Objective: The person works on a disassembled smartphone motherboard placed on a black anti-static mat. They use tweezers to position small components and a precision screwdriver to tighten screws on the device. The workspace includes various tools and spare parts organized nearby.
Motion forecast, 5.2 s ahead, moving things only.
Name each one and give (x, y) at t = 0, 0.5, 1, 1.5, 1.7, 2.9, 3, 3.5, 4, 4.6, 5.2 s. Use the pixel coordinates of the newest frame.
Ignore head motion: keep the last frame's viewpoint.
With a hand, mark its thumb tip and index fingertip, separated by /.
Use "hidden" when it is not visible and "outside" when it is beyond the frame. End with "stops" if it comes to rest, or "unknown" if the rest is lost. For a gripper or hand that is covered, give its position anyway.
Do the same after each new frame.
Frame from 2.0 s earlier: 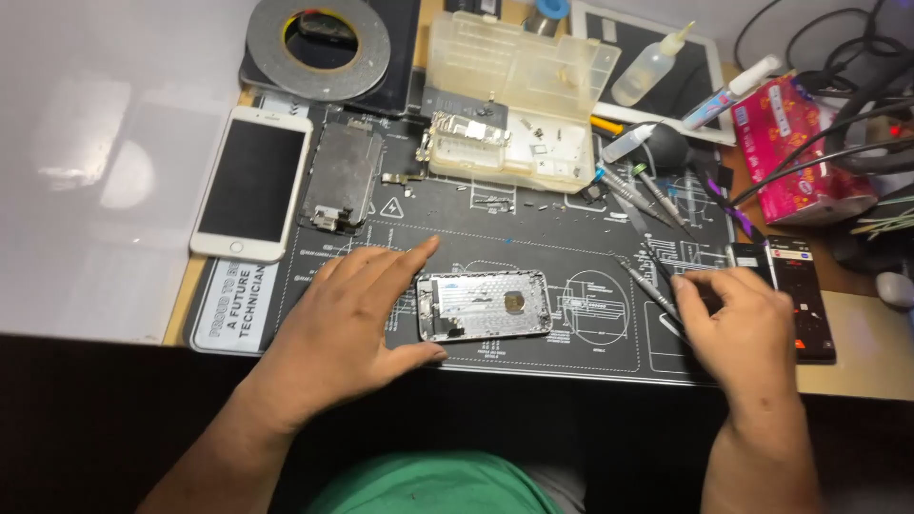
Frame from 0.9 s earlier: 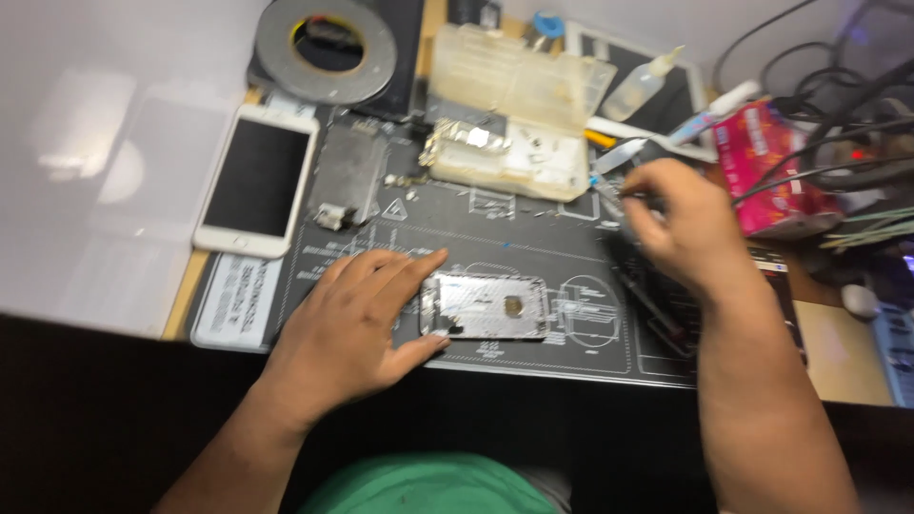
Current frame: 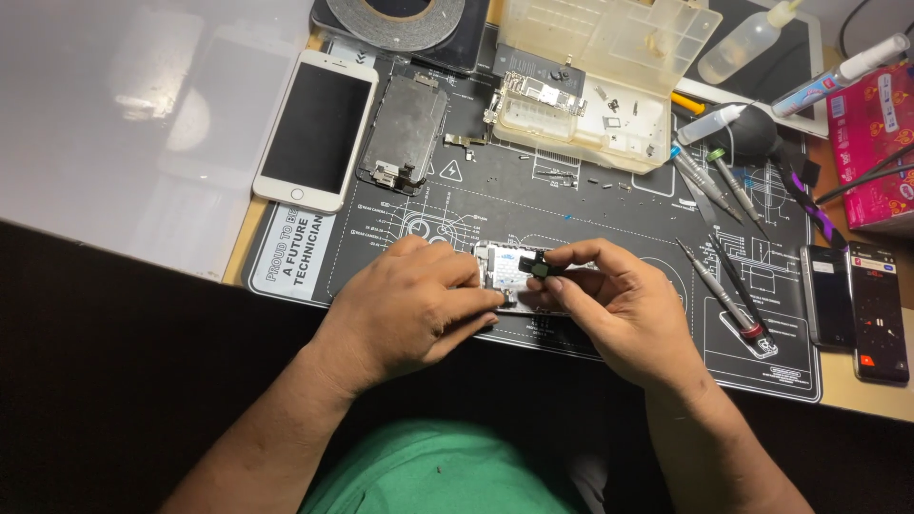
small black speaker module: (537, 267) (513, 279) (491, 297) (493, 293) (495, 293) (490, 303) (490, 303) (491, 303) (498, 307) (503, 305) (508, 304)
left hand: (490, 318)/(489, 304) (460, 312)/(495, 304) (458, 308)/(460, 301) (458, 310)/(465, 305) (459, 313)/(476, 293) (464, 312)/(481, 292) (462, 315)/(479, 283) (462, 318)/(482, 302) (465, 319)/(479, 304) (472, 318)/(500, 295) (482, 316)/(496, 301)
right hand: (553, 284)/(548, 268) (534, 301)/(529, 279) (512, 317)/(507, 297) (514, 311)/(508, 294) (520, 297)/(506, 293) (495, 298)/(509, 307) (497, 300)/(512, 308) (495, 296)/(519, 314) (514, 330)/(506, 304) (512, 319)/(501, 302) (546, 290)/(536, 274)

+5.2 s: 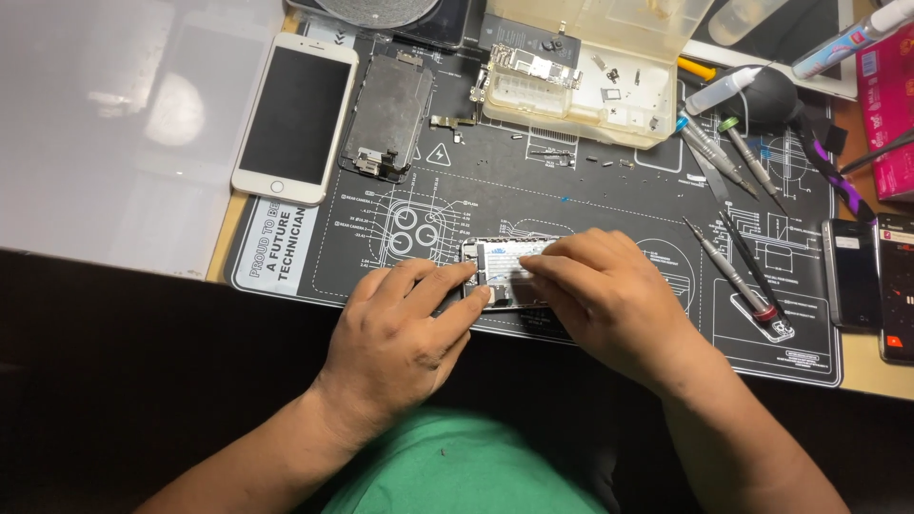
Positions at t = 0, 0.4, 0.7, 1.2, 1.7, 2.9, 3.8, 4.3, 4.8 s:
black tweezers: (750, 260) (750, 260) (750, 260) (750, 260) (750, 260) (750, 260) (750, 260) (765, 232) (604, 263)
left hand: (470, 308)/(484, 292) (457, 313)/(482, 292) (460, 312)/(478, 292) (459, 312)/(483, 291) (458, 302)/(463, 306) (458, 294)/(479, 297) (475, 305)/(493, 283) (472, 318)/(490, 286) (472, 312)/(489, 286)
right hand: (539, 278)/(528, 262) (516, 276)/(510, 277) (512, 288)/(517, 292) (524, 287)/(526, 299) (555, 282)/(522, 294) (520, 297)/(526, 284) (790, 259)/(789, 250) (791, 206)/(814, 195) (572, 273)/(554, 259)

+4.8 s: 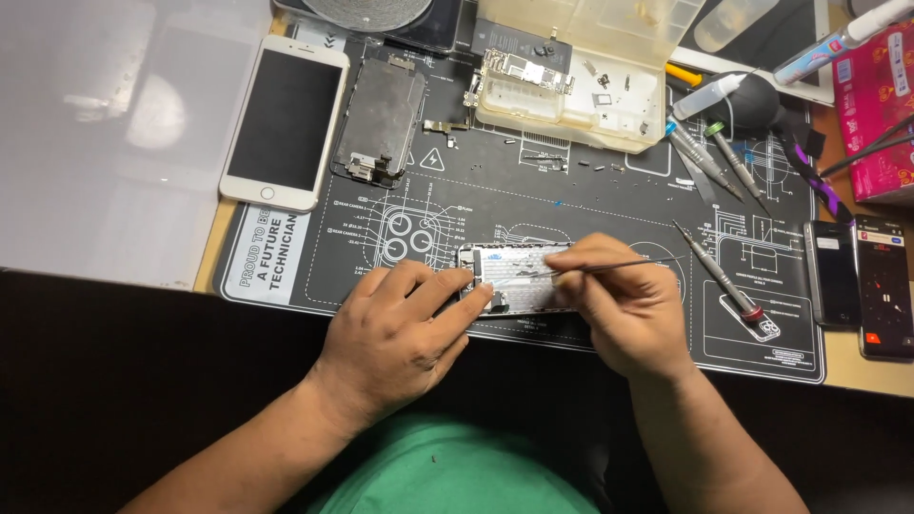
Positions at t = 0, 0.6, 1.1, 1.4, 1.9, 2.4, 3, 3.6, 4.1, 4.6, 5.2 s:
black tweezers: (600, 267) (578, 286) (577, 284) (574, 283) (576, 281) (574, 277) (576, 279) (577, 278) (576, 279) (740, 277) (773, 230)
right hand: (568, 277)/(550, 263) (534, 296)/(534, 286) (534, 295)/(530, 288) (535, 293)/(527, 288) (534, 293)/(529, 286) (534, 288)/(529, 288) (537, 291)/(535, 287) (537, 288)/(534, 289) (538, 290)/(535, 288) (694, 261)/(696, 257) (761, 265)/(738, 243)

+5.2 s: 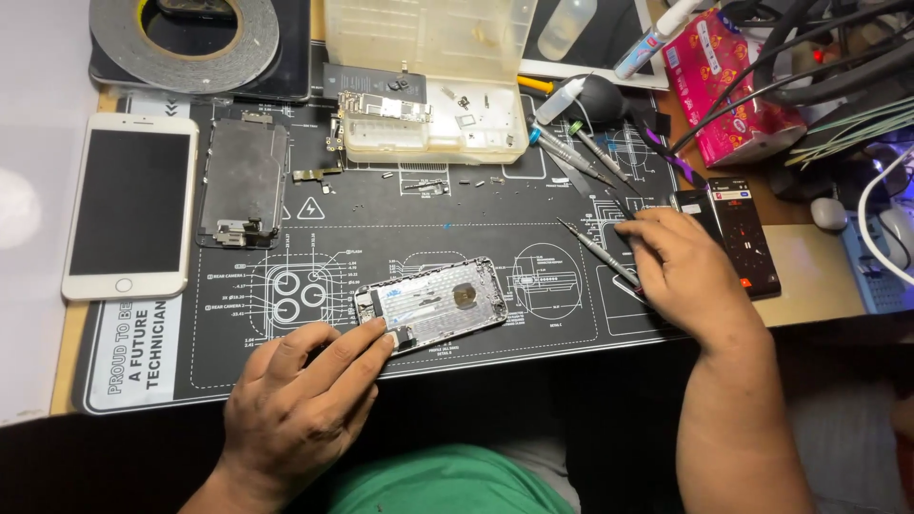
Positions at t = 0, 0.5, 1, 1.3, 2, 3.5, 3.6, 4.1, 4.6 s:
open silver phone housing: (431, 307) (432, 308) (426, 310) (426, 311) (424, 310) (411, 312) stops
black tweezers: (630, 218) (617, 246) stops
silver precision screwdriver with red cap: (603, 256) (624, 248) (623, 210) (603, 190) (565, 191) (480, 321) stops
right hand: (640, 245)/(618, 229) (617, 246)/(617, 237) (600, 216)/(606, 198) (587, 187)/(585, 185) (540, 194)/(544, 186) (460, 330)/(460, 320) (459, 332)/(460, 321) stops

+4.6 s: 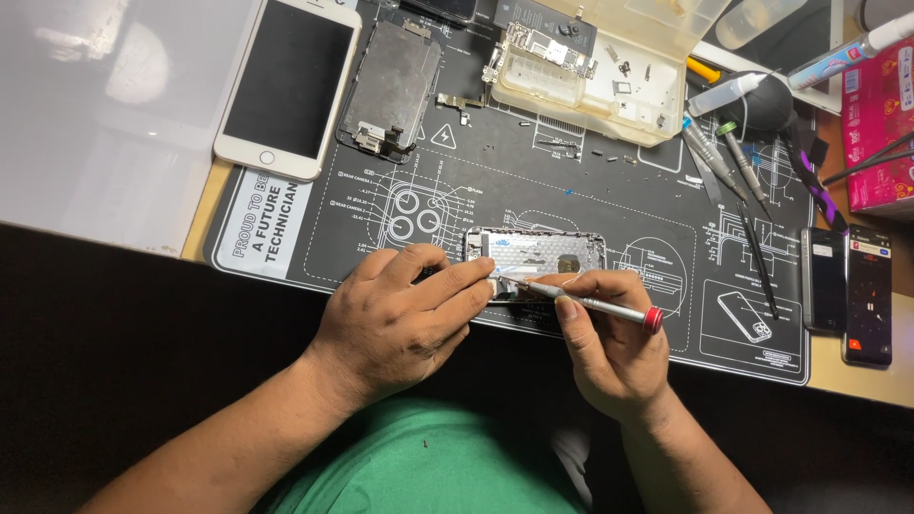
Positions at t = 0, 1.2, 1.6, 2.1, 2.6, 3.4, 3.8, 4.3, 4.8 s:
silver precision screwdriver with red cap: (587, 301) (587, 304) (587, 300) (585, 290) (581, 287) (545, 272) (548, 269) (548, 261) (545, 278)
right hand: (569, 306)/(572, 292) (573, 310)/(572, 297) (565, 306)/(569, 295) (564, 298)/(568, 280) (560, 296)/(561, 282) (528, 294)/(530, 265) (525, 292)/(535, 268) (524, 281)/(553, 230) (572, 296)/(584, 279)

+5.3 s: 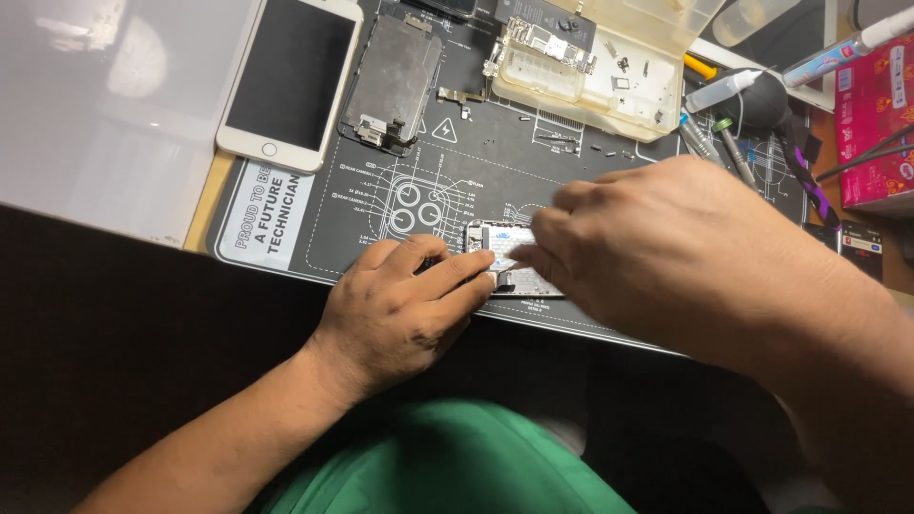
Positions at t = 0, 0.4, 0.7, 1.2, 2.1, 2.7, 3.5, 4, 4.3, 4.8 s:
silver precision screwdriver with red cap: (520, 266) (513, 269) (512, 268) (571, 260) (755, 281) (751, 275) (765, 227) (713, 207) (724, 209) (737, 223)
left hand: (484, 284)/(487, 277) (484, 282)/(483, 279) (483, 278)/(481, 280) (467, 290)/(489, 276) (486, 310)/(495, 264) stops
right hand: (528, 258)/(601, 265) (543, 257)/(597, 273) (550, 272)/(580, 288) (607, 278)/(598, 260) (707, 280)/(699, 275) (700, 265)/(697, 252) (742, 216)/(731, 206) (690, 195)/(682, 183) (701, 196)/(694, 185) (710, 209)/(710, 200)

